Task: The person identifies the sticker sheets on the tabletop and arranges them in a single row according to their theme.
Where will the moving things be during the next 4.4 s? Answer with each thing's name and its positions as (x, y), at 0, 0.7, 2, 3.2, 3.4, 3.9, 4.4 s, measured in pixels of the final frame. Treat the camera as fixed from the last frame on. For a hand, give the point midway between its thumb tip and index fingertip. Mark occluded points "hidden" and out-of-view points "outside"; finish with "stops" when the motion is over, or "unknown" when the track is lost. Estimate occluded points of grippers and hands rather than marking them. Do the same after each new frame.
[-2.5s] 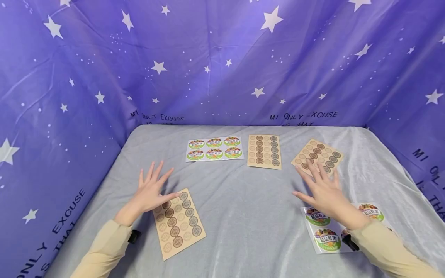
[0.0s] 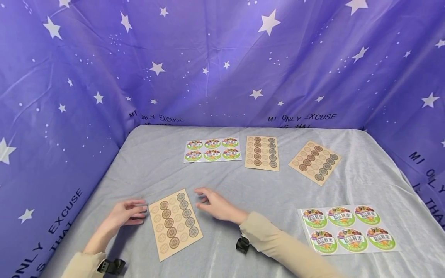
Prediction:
brown kraft sticker sheet: (175, 224) (175, 225) (169, 222) (152, 197) (150, 193) (147, 187) (147, 186)
left hand: (147, 206) (149, 208) (150, 206) (141, 179) (140, 176) (137, 171) (136, 171)
right hand: (197, 199) (193, 203) (190, 205) (174, 186) (173, 185) (168, 181) (167, 181)

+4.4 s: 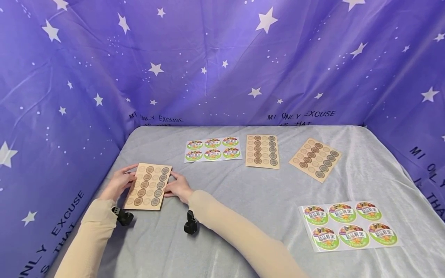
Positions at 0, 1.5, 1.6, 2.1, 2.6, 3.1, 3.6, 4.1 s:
left hand: (137, 172) (148, 167) (151, 166) (165, 163) (186, 160) (208, 159) (226, 159) (240, 158)
right hand: (168, 181) (191, 177) (195, 176) (211, 168) (232, 160) (252, 155) (267, 150) (275, 150)

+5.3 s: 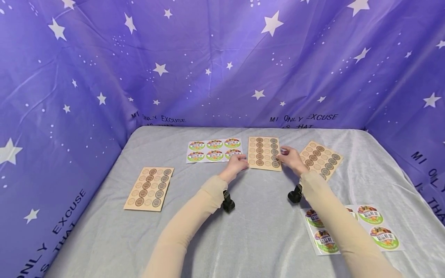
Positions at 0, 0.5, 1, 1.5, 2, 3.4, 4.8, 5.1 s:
brown kraft sticker sheet: (264, 154) (264, 153) (262, 155) (258, 155) (252, 156) (221, 163) (198, 177) (195, 179)
left hand: (251, 161) (252, 162) (248, 163) (244, 162) (238, 163) (205, 172) (180, 187) (177, 189)
right hand: (284, 152) (285, 155) (282, 155) (280, 156) (275, 158) (243, 166) (220, 178) (216, 181)

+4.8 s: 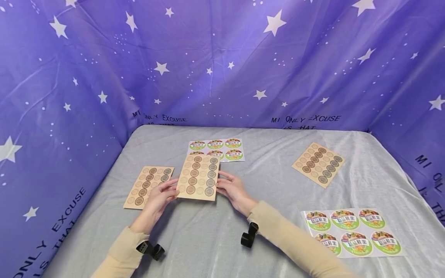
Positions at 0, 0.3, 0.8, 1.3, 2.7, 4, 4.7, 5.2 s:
brown kraft sticker sheet: (198, 177) (195, 179) (189, 183) (186, 186) (185, 189) stops
left hand: (180, 187) (177, 189) (173, 193) (167, 196) (167, 201) (177, 191) (202, 185) (222, 181)
right hand: (220, 179) (216, 181) (211, 185) (207, 188) (205, 193) (224, 190) (251, 183) (272, 179)

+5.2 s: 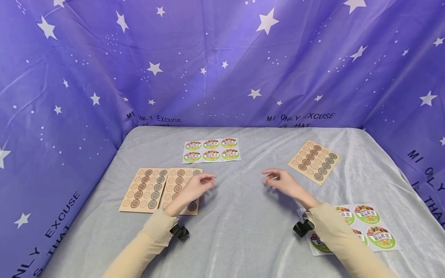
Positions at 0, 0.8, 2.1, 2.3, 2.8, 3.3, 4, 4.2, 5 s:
left hand: (218, 181) (249, 175) (286, 169) (289, 167) (294, 163) (292, 159) (293, 161) (292, 161) (297, 163)
right hand: (268, 178) (304, 174) (337, 170) (341, 167) (345, 163) (343, 163) (338, 165) stops

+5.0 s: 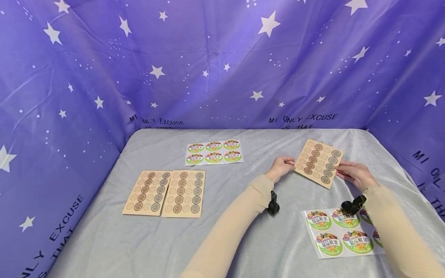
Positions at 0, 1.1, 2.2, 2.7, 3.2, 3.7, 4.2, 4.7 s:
brown kraft sticker sheet: (318, 163) (308, 161) (291, 164) (281, 165) (272, 169) (263, 172) (253, 176) (244, 179)
left hand: (300, 164) (290, 164) (273, 169) (264, 172) (254, 176) (245, 180) (236, 184) (227, 188)
right hand: (341, 166) (334, 163) (317, 164) (307, 165) (297, 167) (288, 169) (276, 173) (267, 175)

